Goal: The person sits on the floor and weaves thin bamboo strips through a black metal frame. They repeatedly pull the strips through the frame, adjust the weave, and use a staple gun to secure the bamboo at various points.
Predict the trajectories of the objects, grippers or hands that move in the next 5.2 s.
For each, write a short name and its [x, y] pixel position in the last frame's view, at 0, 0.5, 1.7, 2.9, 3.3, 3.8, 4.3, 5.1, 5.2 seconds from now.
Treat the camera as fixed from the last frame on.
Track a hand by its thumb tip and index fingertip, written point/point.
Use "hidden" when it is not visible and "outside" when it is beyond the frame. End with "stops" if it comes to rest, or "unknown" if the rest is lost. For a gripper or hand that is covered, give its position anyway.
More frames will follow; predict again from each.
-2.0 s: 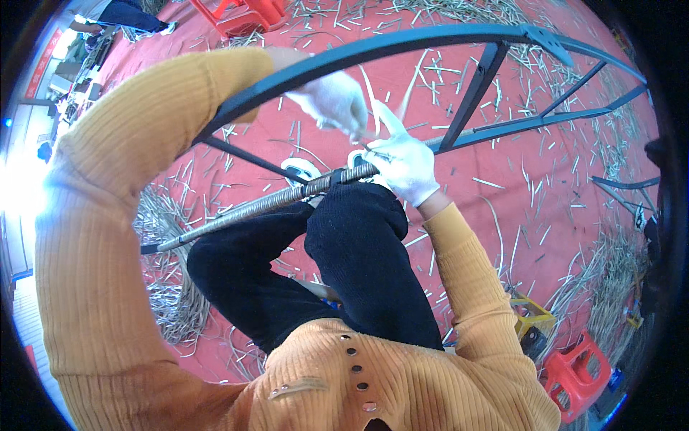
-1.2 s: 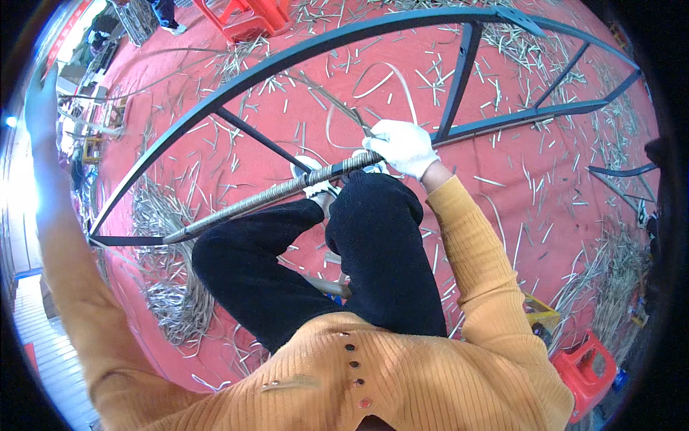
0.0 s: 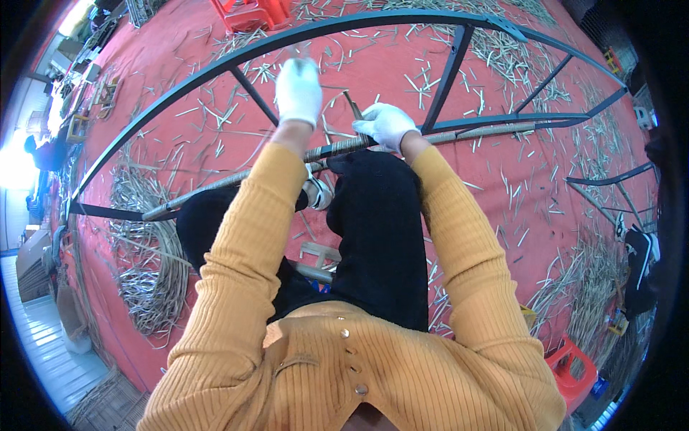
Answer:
black metal frame: [388, 129] [377, 132] [385, 158] [381, 202] [382, 203] [381, 203] [385, 206] [373, 213] [377, 214]
long thin bamboo strips: [342, 81] [362, 93] [342, 127] [362, 143] [361, 147] [357, 143] [362, 139] [371, 143] [376, 146]
left hand: [312, 62]/[310, 69] [378, 141]/[366, 150] [365, 183]/[349, 176] [365, 199]/[358, 196] [368, 198]/[358, 193] [369, 203]/[352, 192] [367, 220]/[338, 189] [338, 211]/[338, 204] [340, 199]/[340, 198]
right hand: [353, 127]/[359, 128] [364, 129]/[366, 130] [356, 163]/[366, 161] [370, 196]/[377, 189] [468, 241]/[462, 237] [370, 188]/[366, 188] [364, 190]/[363, 194] [355, 200]/[358, 199] [356, 200]/[361, 200]

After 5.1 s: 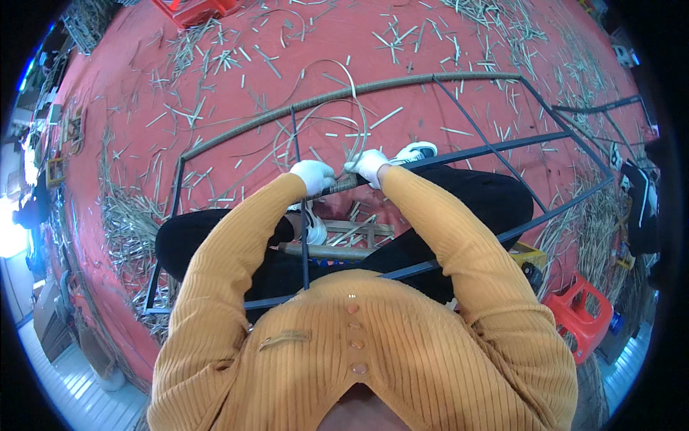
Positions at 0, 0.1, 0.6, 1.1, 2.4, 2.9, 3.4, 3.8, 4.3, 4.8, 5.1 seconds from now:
long thin bamboo strips: [350, 108] [355, 109] [338, 103] [228, 63] [290, 158] [220, 177] [235, 171] [251, 133] [309, 123] [325, 125] [339, 121]
right hand: [345, 168]/[348, 167] [347, 168]/[351, 167] [347, 167]/[351, 169] [345, 167]/[352, 174] [345, 167]/[346, 169] [350, 164]/[352, 170] [348, 163]/[351, 152] [349, 166]/[356, 167] [357, 167]/[361, 167] [359, 168]/[361, 169] [369, 169]/[368, 171]

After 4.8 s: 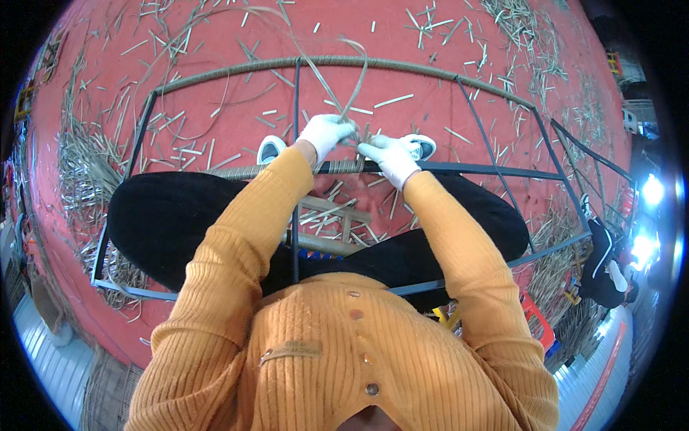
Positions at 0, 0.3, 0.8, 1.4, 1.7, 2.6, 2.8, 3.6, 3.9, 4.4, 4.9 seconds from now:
long thin bamboo strips: [334, 92] [351, 92] [360, 98] [362, 97] [357, 91] [362, 97] [367, 96] [363, 97] [361, 95] [352, 79] [350, 83]
left hand: [353, 127]/[354, 131] [360, 139]/[359, 142] [362, 148]/[363, 148] [364, 150]/[362, 150] [362, 158]/[364, 158] [368, 156]/[361, 158] [368, 155]/[363, 157] [365, 154]/[364, 156] [362, 153]/[360, 155] [352, 143]/[349, 149] [366, 150]/[359, 151]
right hand: [362, 151]/[361, 151] [371, 154]/[367, 155] [364, 153]/[372, 157] [367, 153]/[373, 155] [363, 141]/[364, 148] [382, 127]/[382, 129] [372, 126]/[372, 128] [365, 130]/[365, 134] [366, 129]/[370, 132] [483, 322]/[491, 323] [519, 310]/[518, 312]

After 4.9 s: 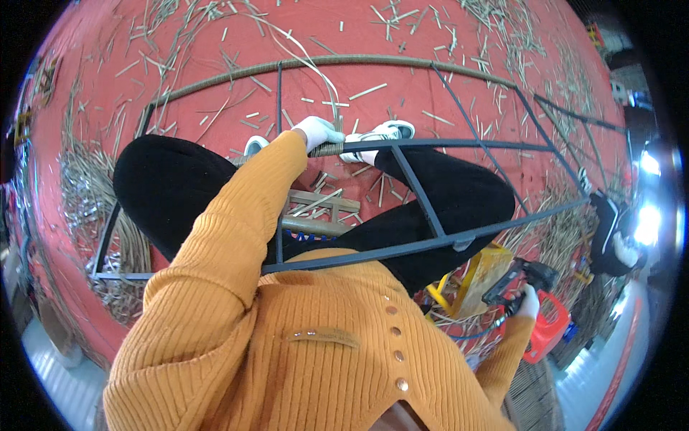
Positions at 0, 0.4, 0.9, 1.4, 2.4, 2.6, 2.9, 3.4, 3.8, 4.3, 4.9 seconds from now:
black metal frame: [355, 147] [360, 150] [372, 156] [373, 155] [367, 154] [362, 150] [340, 143] [334, 133] [328, 139] [344, 146] [353, 149]
long thin bamboo strips: [321, 78] [319, 78] [326, 80] [327, 80] [322, 79] [320, 80] [311, 68] [314, 62] [327, 66] [320, 77] [317, 70]
black pneumatic staple gun: [522, 282] [487, 129] [365, 125] [360, 126] [357, 122] [471, 127] [555, 288] [492, 279] [489, 285] stops
metal scissors: hidden hidden hidden hidden hidden hidden hidden hidden hidden [482, 277] [385, 140]
left hand: [342, 138]/[337, 140] [352, 144]/[341, 145] [346, 147]/[349, 146] [342, 145]/[345, 144] [351, 148]/[345, 144] [346, 141]/[340, 143] [333, 132]/[331, 136] [313, 141]/[305, 135] [313, 147]/[305, 141] [323, 112]/[323, 113] [337, 121]/[338, 116]
right hand: [525, 286]/[524, 288] [502, 148]/[488, 143] [367, 127]/[362, 133] [362, 131]/[362, 136] [363, 128]/[366, 133] [472, 135]/[475, 147] [555, 294]/[552, 295] [475, 269]/[481, 263] [395, 225]/[396, 221] [480, 278]/[476, 271] [406, 146]/[398, 133]

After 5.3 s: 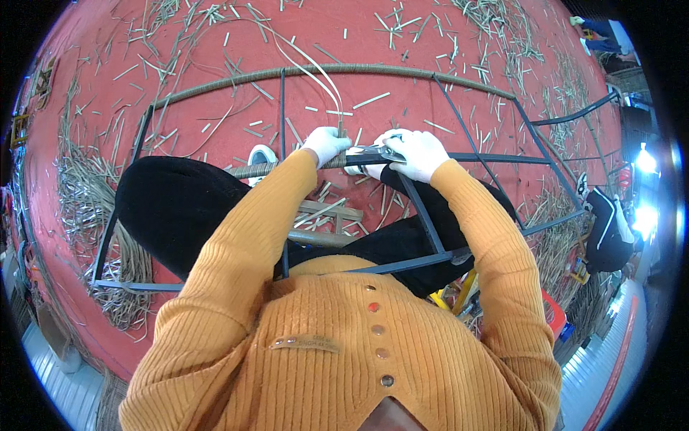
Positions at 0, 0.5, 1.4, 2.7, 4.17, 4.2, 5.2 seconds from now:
black metal frame: [357, 161] [354, 160] [356, 158] [379, 179] [400, 72] [382, 58] [348, 14]
long thin bamboo strips: [325, 81] [325, 84] [320, 77] [335, 89] hidden hidden [417, 140]
metal scissors: [377, 153] [369, 155] [362, 157] hidden hidden hidden hidden
left hand: [349, 142]/[345, 146] [340, 141]/[338, 148] [340, 142]/[336, 141] [368, 270]/[361, 244] outside outside [320, 17]/[324, 6]
right hand: [392, 163]/[388, 143] [379, 172]/[381, 148] [376, 168]/[369, 148] [442, 245]/[450, 243] outside outside [508, 276]/[507, 281]

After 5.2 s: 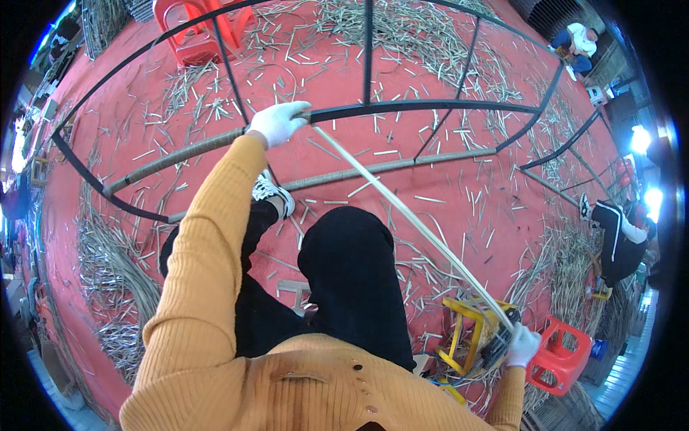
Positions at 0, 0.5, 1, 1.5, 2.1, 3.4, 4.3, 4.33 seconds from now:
black metal frame: [328, 113] [328, 143] [329, 144] [332, 145] [330, 134] [330, 108] [309, 133] [310, 132]
long thin bamboo strips: [409, 215] [323, 185] [321, 192] [351, 179] [354, 153] [432, 226] [326, 133] [327, 132]
left hand: [305, 120]/[308, 107] [305, 156]/[303, 149] [303, 158]/[302, 149] [316, 157]/[308, 145] [315, 138]/[311, 133] [314, 114]/[314, 111] [291, 141]/[289, 132] [290, 142]/[289, 132]
right hand: [514, 322]/[514, 327] [329, 165]/[334, 156] [311, 159]/[310, 159] [316, 112]/[308, 122] [334, 179]/[331, 178] [544, 396]/[533, 392] [296, 146]/[292, 146] [294, 147]/[290, 151]

